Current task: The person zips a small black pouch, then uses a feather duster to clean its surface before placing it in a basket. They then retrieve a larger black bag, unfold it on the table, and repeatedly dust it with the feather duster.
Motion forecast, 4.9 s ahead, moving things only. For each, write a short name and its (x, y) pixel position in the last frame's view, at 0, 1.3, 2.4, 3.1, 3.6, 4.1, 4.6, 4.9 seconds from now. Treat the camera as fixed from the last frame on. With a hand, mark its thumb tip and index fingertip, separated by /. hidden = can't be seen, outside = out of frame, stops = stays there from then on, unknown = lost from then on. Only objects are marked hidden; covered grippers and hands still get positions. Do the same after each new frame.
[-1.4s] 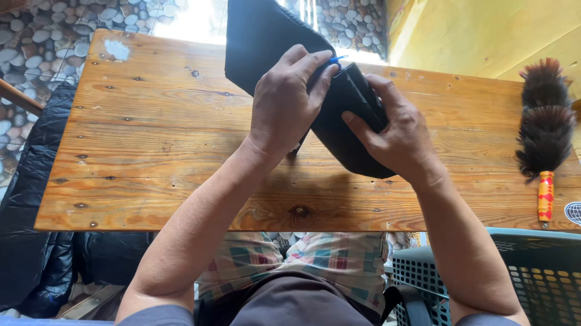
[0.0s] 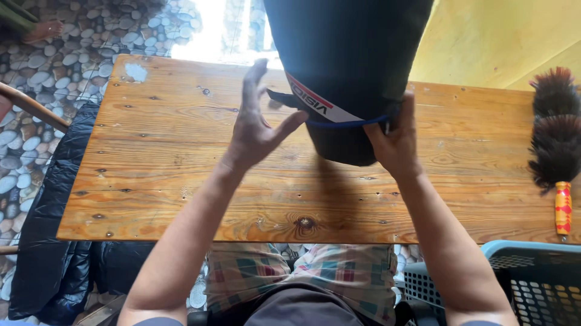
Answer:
small black pouch with blue zipper: (347, 54) (340, 127) (337, 131) (316, 135) (323, 116) (306, 80) (340, 127) (345, 161)
left hand: (310, 115)/(265, 61) (321, 160)/(311, 119) (322, 157)/(306, 125) (318, 161)/(308, 129) (318, 140)/(306, 124) (297, 108)/(305, 99) (327, 146)/(312, 108) (341, 149)/(341, 126)
right hand: (366, 119)/(386, 96) (350, 154)/(355, 133) (363, 145)/(376, 90) (309, 141)/(321, 109) (388, 104)/(427, 65) (339, 114)/(348, 106) (353, 125)/(357, 111) (350, 149)/(355, 135)

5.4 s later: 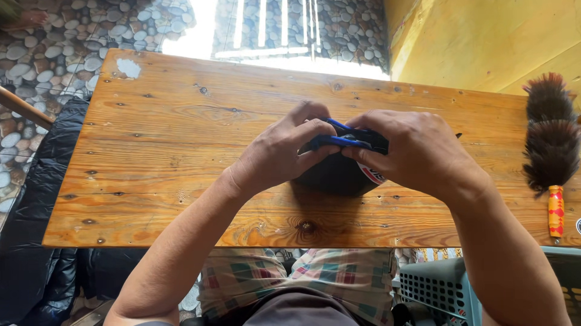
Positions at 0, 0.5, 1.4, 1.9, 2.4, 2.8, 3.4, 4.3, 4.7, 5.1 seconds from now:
small black pouch with blue zipper: (340, 165) (340, 166) (341, 166) (337, 167) (335, 165) (333, 166) (332, 166) (330, 171) stops
left hand: (332, 148)/(332, 135) (332, 149)/(334, 142) (329, 144)/(333, 139) (326, 150)/(327, 120) (328, 151)/(326, 137) (323, 147)/(323, 139) (326, 150)/(327, 138) (323, 153)/(321, 148) (320, 152)/(310, 123) (324, 148)/(322, 140)
right hand: (350, 152)/(350, 129) (360, 161)/(356, 147) (354, 148)/(359, 112) (352, 143)/(352, 139) (353, 147)/(355, 141) (346, 148)/(345, 134) (343, 145)/(337, 132) (330, 147)/(336, 140) (334, 144)/(337, 139) (335, 142)/(338, 140)

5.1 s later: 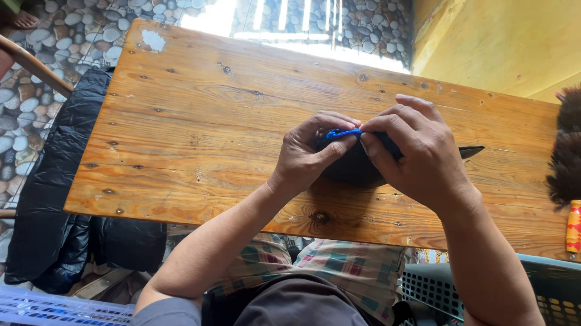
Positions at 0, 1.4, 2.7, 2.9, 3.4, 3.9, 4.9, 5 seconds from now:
small black pouch with blue zipper: (354, 161) (408, 140) (373, 158) stops
left hand: (352, 139)/(351, 131) (341, 139)/(339, 134) (373, 156)/(379, 139) (373, 152)/(384, 134) (368, 156)/(360, 150) (375, 155)/(375, 138) (370, 155)/(362, 145) (370, 158)/(362, 146)
right hand: (365, 134)/(368, 132) (328, 121)/(322, 117) (390, 154)/(395, 140) (386, 161)/(389, 140) (381, 164)/(390, 134) (383, 160)/(385, 145) (393, 159)/(398, 147) (392, 160)/(398, 150)

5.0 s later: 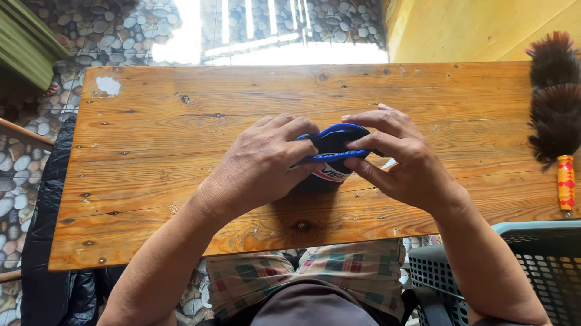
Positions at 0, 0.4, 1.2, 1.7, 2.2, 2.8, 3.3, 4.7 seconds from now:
small black pouch with blue zipper: (330, 163) (331, 168) (325, 168) (320, 169) (317, 165) (311, 168) (308, 172) (302, 169)
left hand: (323, 166)/(314, 155) (326, 170)/(310, 162) (322, 171)/(309, 164) (315, 164)/(315, 153) (312, 164)/(301, 115) (308, 161)/(300, 144) (278, 152)/(295, 133) (277, 145)/(287, 144)
right hand: (348, 162)/(351, 151) (341, 156)/(352, 156) (332, 175)/(334, 149) (328, 161)/(337, 152) (328, 159)/(327, 148) (320, 159)/(315, 147) stops

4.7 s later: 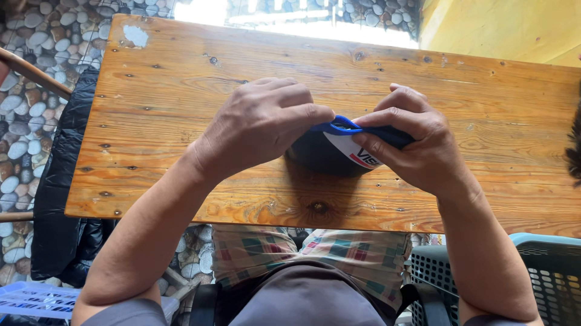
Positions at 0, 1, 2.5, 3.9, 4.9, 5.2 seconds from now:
small black pouch with blue zipper: (338, 147) (339, 149) (321, 144) (376, 114) (370, 119) (368, 115)
feather duster with orange handle: (576, 145) (576, 145) (576, 145) (576, 145) outside (391, 147)
left hand: (319, 117)/(328, 118) (335, 142)/(333, 116) (333, 135)/(333, 118) (372, 156)/(365, 94) (343, 119)/(322, 95) (320, 106)/(314, 116)
right hand: (356, 140)/(356, 126) (355, 141)/(354, 126) (338, 111)/(327, 94) (379, 130)/(394, 94) (573, 162)/outside (444, 208)/(437, 172)

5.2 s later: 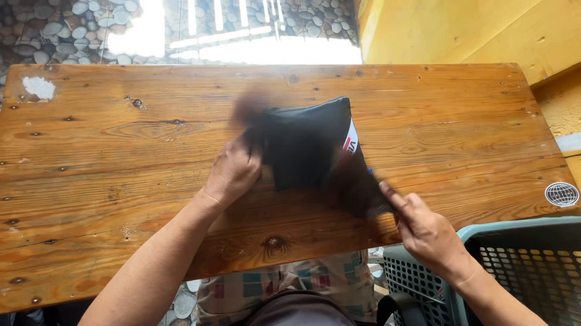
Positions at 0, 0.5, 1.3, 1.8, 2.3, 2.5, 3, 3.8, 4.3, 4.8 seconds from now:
small black pouch with blue zipper: (310, 140) (314, 141) (321, 157) (320, 157) (330, 149) (329, 158) (289, 118) (284, 127) (288, 130) (321, 146)
feather duster with orange handle: (336, 172) (400, 112) (439, 96) (360, 175) (352, 190) (408, 153) (336, 165) (402, 117) (528, 113) (559, 126)
left hand: (260, 139)/(257, 148) (280, 142)/(264, 127) (269, 165)/(290, 143) (279, 161)/(301, 158) (277, 177)/(285, 170) (286, 189)/(322, 156) (257, 128)/(260, 103) (247, 113)/(254, 113) (252, 119)/(266, 114) (281, 135)/(302, 133)
right hand: (398, 219)/(385, 185) (410, 164)/(411, 159) (442, 159)/(439, 180) (423, 221)/(423, 224) (411, 228)/(409, 225) (429, 213)/(436, 217) (391, 216)/(386, 209) (438, 162)/(443, 143) (546, 159)/(553, 141) (418, 157)/(405, 126)

